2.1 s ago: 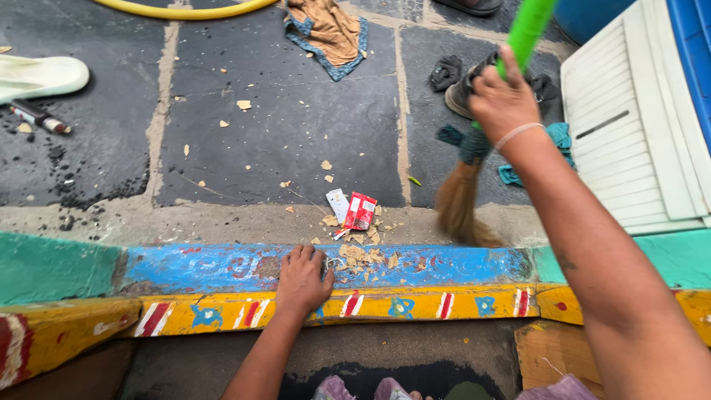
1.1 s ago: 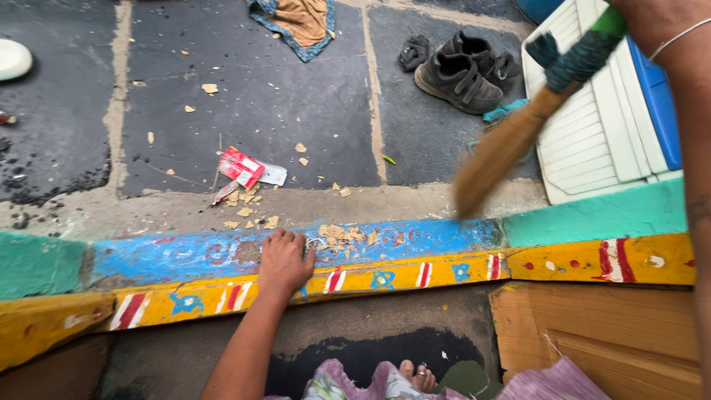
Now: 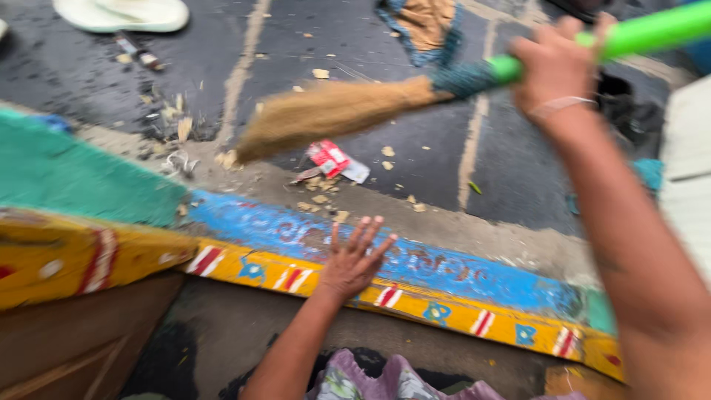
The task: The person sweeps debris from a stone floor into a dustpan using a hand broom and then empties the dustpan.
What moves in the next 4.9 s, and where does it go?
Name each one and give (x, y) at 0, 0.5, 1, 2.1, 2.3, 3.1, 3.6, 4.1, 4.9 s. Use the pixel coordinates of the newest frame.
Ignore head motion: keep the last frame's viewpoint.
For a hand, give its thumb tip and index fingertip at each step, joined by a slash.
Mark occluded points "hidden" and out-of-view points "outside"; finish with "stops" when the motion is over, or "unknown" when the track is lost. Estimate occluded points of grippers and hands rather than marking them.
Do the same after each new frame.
grass broom with green handle: (464, 80) (406, 156) (379, 217) outside (685, 166) (382, 70) (378, 160) (383, 196) (415, 216)
left hand: (383, 260)/(394, 236) (383, 266)/(389, 241) (381, 265)/(378, 249) (331, 241)/(319, 220) (306, 241)/(288, 221) (300, 242)/(281, 221) (297, 248)/(283, 237) (299, 244)/(286, 247) (303, 246)/(291, 250)
right hand: (531, 77)/(518, 69) (448, 179)/(447, 149) (414, 234)/(431, 201) (680, 140)/(658, 109) (637, 113)/(612, 94) (432, 45)/(426, 42) (419, 180)/(428, 152) (419, 221)/(433, 197) (455, 242)/(471, 220)

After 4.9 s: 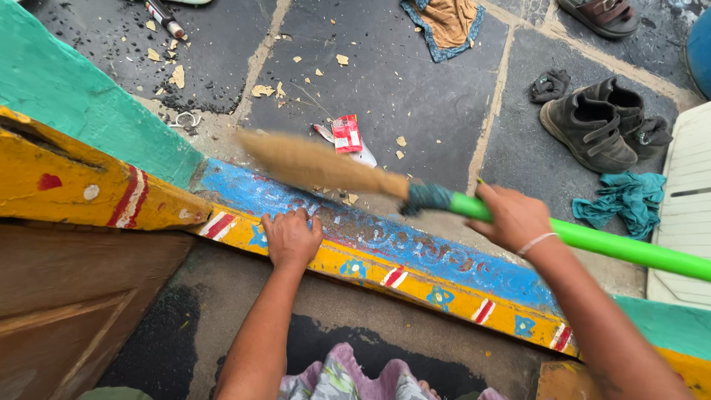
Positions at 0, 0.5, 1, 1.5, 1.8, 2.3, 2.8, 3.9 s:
grass broom with green handle: (428, 198) (446, 204) (491, 192) (485, 184) (497, 202) (430, 203) (362, 169) (287, 133)
red wrapper packet: (347, 133) (362, 70) (357, 64) stops
white paper scrap: (364, 157) (364, 157) (364, 157) (385, 77) stops
right hand: (465, 225)/(483, 205) (485, 231)/(493, 204) (546, 203)/(539, 189) (540, 200)/(540, 187) (555, 216)/(548, 198) (452, 227)/(477, 200) (374, 198)/(405, 192) (306, 157)/(333, 149)

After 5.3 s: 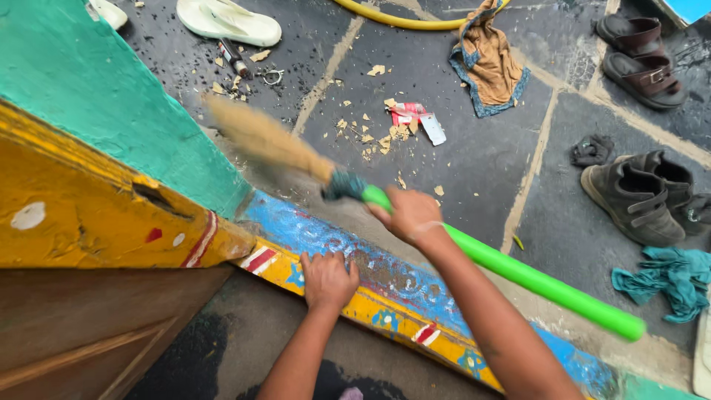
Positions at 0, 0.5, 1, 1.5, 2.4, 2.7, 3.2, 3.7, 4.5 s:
grass broom with green handle: (347, 186) (458, 203) (497, 262) (397, 208) (434, 210) (495, 251) (428, 181) (449, 318) (365, 196)
red wrapper packet: (407, 113) (407, 113) (407, 113) (287, 77) (301, 97) stops
white paper scrap: (433, 129) (433, 129) (433, 129) (351, 60) (401, 101) stops
left hand: (354, 265)/(339, 267) (359, 266)/(342, 266) (360, 267)/(346, 268) (359, 268)/(343, 268) (359, 271)/(344, 271) (366, 271)/(352, 268) (422, 274)/(392, 239) (396, 357)/(388, 320) (344, 264)/(319, 248)
right hand: (371, 211)/(392, 205) (463, 242)/(455, 254) (473, 291)/(486, 283) (388, 258)/(409, 233) (432, 254)/(446, 235) (471, 278)/(492, 269) (443, 245)/(442, 232) (573, 338)/(575, 341) (551, 256)/(565, 261)

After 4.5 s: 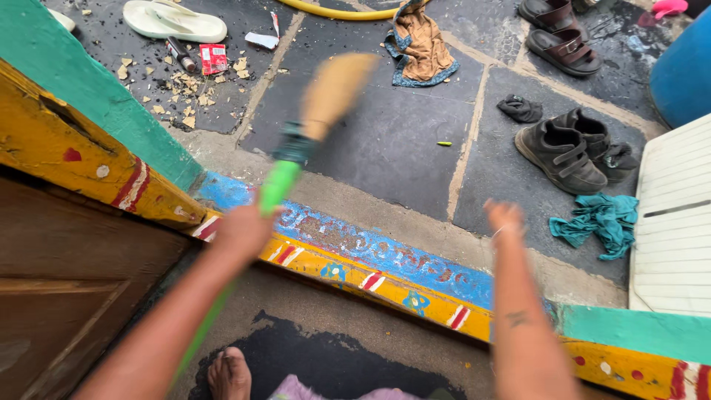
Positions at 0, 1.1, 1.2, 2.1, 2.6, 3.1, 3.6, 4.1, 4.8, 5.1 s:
grass broom with green handle: (294, 147) (323, 159) (349, 174) (431, 163) (317, 158) (353, 151) (493, 58) (493, 137) (632, 145) (690, 193)
left hand: (280, 208)/(260, 200) (308, 215)/(292, 205) (330, 228)/(315, 219) (415, 211)/(402, 196) (331, 202)/(324, 204) (367, 205)/(352, 192) (407, 99)/(403, 100) (407, 145)/(435, 79) (361, 103)/(364, 56) (293, 190)/(299, 161)
right hand: (484, 196)/(499, 201) (518, 198)/(530, 189) (513, 199)/(524, 189) (487, 186)/(495, 173) (510, 209)/(520, 198) (436, 194)/(439, 181) (493, 132)/(524, 103) (520, 184)/(551, 149) (664, 162)/(662, 156) (692, 176)/(692, 176)

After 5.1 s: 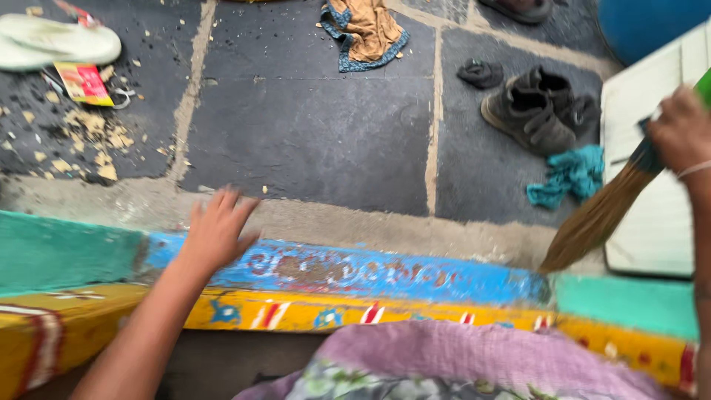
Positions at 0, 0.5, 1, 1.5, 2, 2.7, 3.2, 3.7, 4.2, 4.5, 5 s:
grass broom with green handle: (650, 153) (417, 94) (397, 152) (315, 205) (282, 195) (244, 188) (258, 211) (296, 184) (250, 123) (266, 149) (364, 166)
left hand: (257, 235)/(255, 201) (257, 277)/(232, 255) (254, 280)/(230, 259) (248, 278)/(227, 263) (246, 278)/(228, 268) (247, 273)/(229, 264) (246, 273)/(227, 264) (247, 273)/(228, 265) (250, 275)/(230, 267) (248, 269)/(238, 273) (264, 269)/(233, 240)
right hand: (650, 136)/(649, 136) (432, 79)/(423, 78) (418, 166)/(405, 140) (329, 213)/(337, 188) (294, 214)/(311, 196) (252, 202)/(276, 189) (269, 216)/(289, 202) (298, 184)/(318, 175) (263, 142)/(293, 120) (271, 159)/(294, 133) (378, 183)/(393, 158)

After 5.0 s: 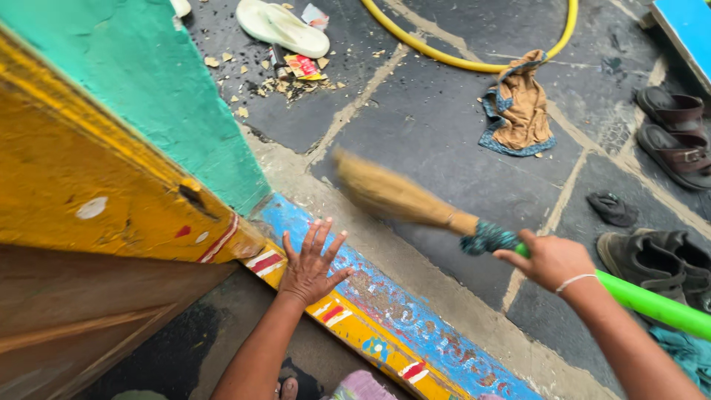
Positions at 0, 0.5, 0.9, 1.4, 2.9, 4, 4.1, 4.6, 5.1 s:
grass broom with green handle: (489, 238) (514, 264) (513, 258) (479, 220) outside (670, 249) (646, 226) (487, 214) (441, 247)
left hand: (352, 271)/(344, 233) (352, 268)/(340, 223) (358, 267)/(343, 224) (356, 266)/(340, 244) (350, 266)/(338, 248) stops
right hand: (496, 260)/(519, 245) (518, 288)/(543, 276) (516, 273)/(540, 268) (480, 234)/(504, 234) outside (702, 237)/(695, 228) (683, 216)/(679, 209) (521, 240)/(532, 224) (469, 272)/(492, 258)

